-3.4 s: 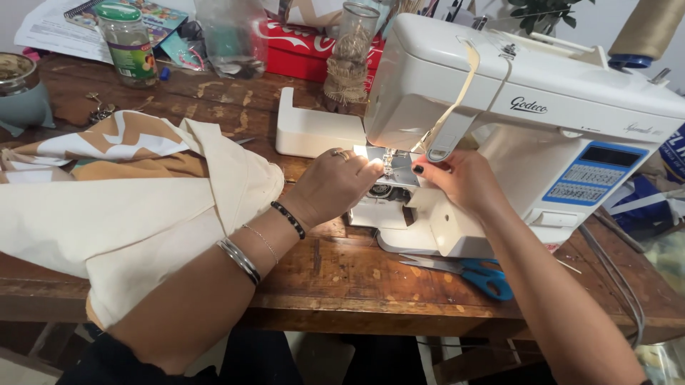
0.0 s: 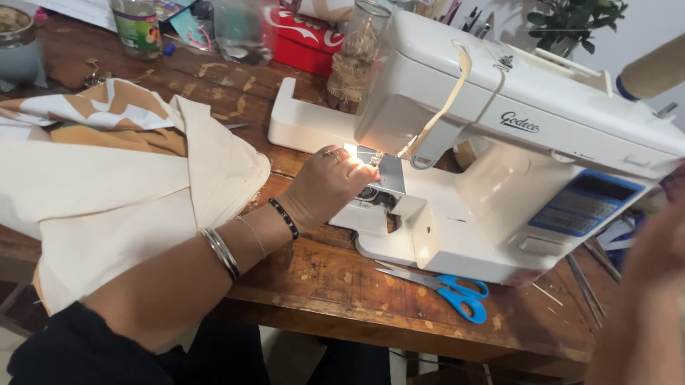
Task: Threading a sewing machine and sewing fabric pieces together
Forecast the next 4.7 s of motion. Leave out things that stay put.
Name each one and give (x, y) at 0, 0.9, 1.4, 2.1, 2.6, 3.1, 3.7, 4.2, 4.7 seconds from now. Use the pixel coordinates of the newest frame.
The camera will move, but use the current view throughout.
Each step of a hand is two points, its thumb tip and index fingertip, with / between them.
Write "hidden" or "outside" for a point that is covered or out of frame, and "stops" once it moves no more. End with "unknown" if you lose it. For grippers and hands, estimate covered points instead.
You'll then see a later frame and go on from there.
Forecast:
thin sewing thread: (378, 172) (384, 168) (389, 160) (389, 159) (391, 158) (391, 157) (385, 161) hidden hidden
left hand: (375, 172)/(367, 176) (370, 171)/(360, 186) (371, 173)/(362, 187) (373, 176)/(366, 184) (374, 176)/(366, 183) (373, 173)/(366, 182) (375, 170)/(364, 184) (381, 167)/(369, 177) (384, 185)/(370, 189)
right hand: outside/(680, 159) (400, 158)/(396, 167) (418, 147)/(418, 138) (419, 146)/(411, 148) (418, 146)/(412, 148) (417, 148)/(411, 146) (398, 167)/(395, 166) (382, 171)/(390, 164) (410, 148)/(425, 148)

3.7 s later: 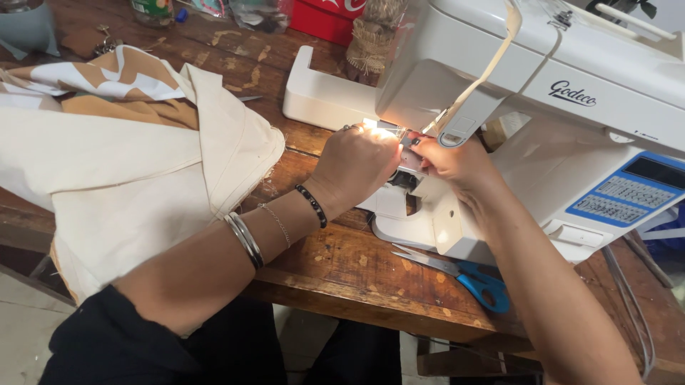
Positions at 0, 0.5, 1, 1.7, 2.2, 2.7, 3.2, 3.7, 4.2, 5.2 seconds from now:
thin sewing thread: (405, 139) hidden hidden (411, 144) (401, 142) (402, 144) (403, 145) (403, 147) (404, 160) (399, 165)
left hand: (394, 149)/(380, 164) (400, 146)/(387, 156) (403, 165)/(387, 170) (397, 159)/(393, 144) (393, 136)/(387, 145) (403, 138)/(397, 138) (392, 142)/(390, 145) (391, 146)/(385, 152) (389, 152)/(392, 146) (408, 178)/(409, 172)
right hand: (419, 146)/(416, 145) (402, 150)/(411, 142) (433, 125)/(449, 126) (456, 119)/(449, 117) (407, 139)/(415, 148) (403, 146)/(416, 142) (403, 144)/(420, 143) (410, 139)/(419, 142) (421, 175)/(413, 172) (410, 168)/(411, 157)

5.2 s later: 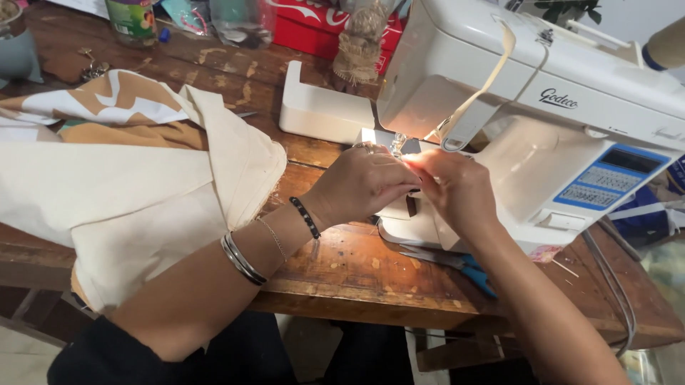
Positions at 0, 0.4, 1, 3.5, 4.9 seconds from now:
thin sewing thread: (402, 174) (400, 175) (390, 136) hidden hidden
left hand: (415, 184)/(415, 179) (396, 207)/(398, 176) (373, 122)/(369, 123) (433, 186)/(423, 191) (382, 160)/(382, 173)
right hand: (410, 176)/(410, 165) (406, 182)/(406, 186) (406, 138)/(428, 126) unknown

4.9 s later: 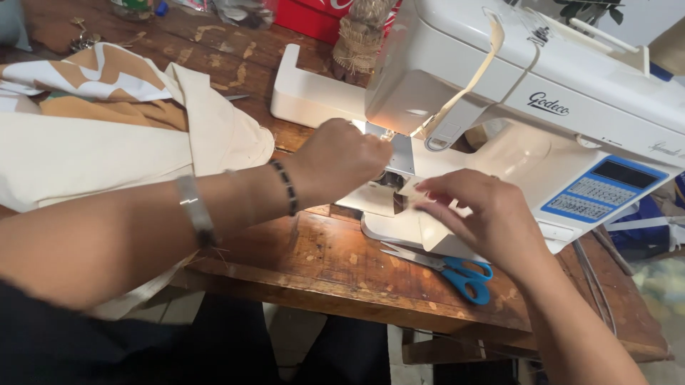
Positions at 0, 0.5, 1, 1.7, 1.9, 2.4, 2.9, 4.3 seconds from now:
cream and tan patterned fabric piece: (128, 144) (128, 144) (128, 144) (128, 144) (128, 144) (128, 144) (128, 144) (128, 174)
thin sewing thread: hidden hidden (386, 177) (385, 180) (401, 160) (342, 161) hidden hidden
left hand: (372, 152)/(370, 166) (387, 172)/(389, 163) (384, 200)/(371, 212) (354, 204)/(379, 165) (358, 199)/(382, 160) (241, 175)/(246, 192) (161, 195)/(188, 188) (246, 124)/(246, 117)
right hand: (420, 204)/(418, 190) (410, 165)/(415, 165) (413, 216)/(409, 198) (393, 198)/(395, 193) (420, 164)/(434, 163) (382, 202)/(373, 181) (421, 160)/(413, 144) (309, 126)/(298, 102)

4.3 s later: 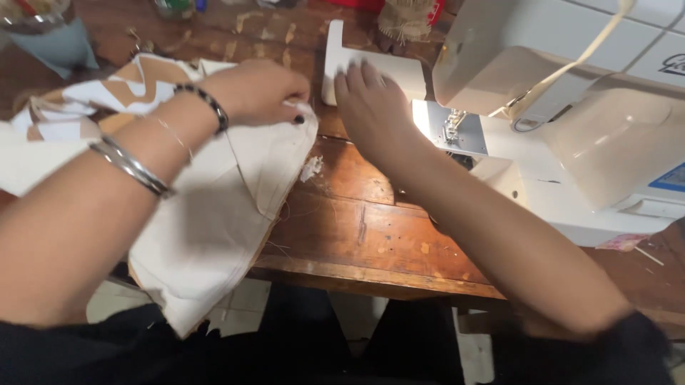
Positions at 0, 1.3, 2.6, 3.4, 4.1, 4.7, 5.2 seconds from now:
white sewing machine extension table: (369, 75) (421, 168) (455, 180) (443, 177) (487, 184) stops
cream and tan patterned fabric piece: (198, 176) (198, 154) (198, 154) (198, 154) (203, 181) (324, 191) (351, 189)
left hand: (301, 115)/(300, 107) (421, 125)/(409, 81) (407, 137)/(375, 109) (363, 92)/(362, 97) (327, 36)/(314, 49) (421, 71)/(421, 75) (424, 68)/(422, 71)
right hand: (364, 109)/(352, 85) (421, 222)/(432, 130) (479, 225)/(507, 174) (485, 241)/(508, 178) (302, 209)/(268, 213) (394, 280)/(390, 275) (408, 281)/(407, 274)

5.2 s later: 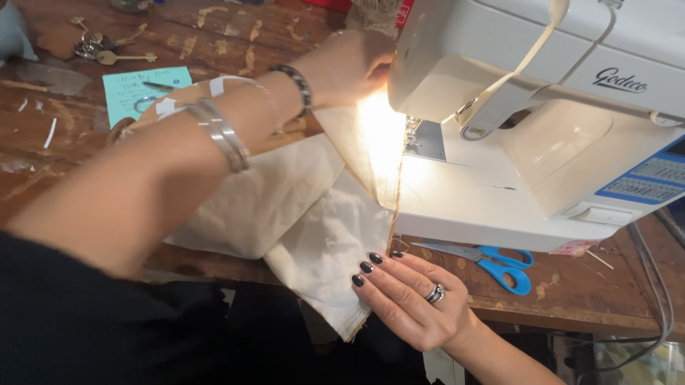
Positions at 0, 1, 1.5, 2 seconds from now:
cream and tan patterned fabric piece: (305, 192) (302, 147) (305, 138) (303, 134)
left hand: (387, 68)/(386, 71) (418, 193)/(404, 130) (417, 190)/(401, 129) (414, 198)/(400, 135)
right hand: (360, 288)/(359, 281) (442, 138)/(475, 149) (445, 116)/(468, 124) (465, 130)/(480, 135)

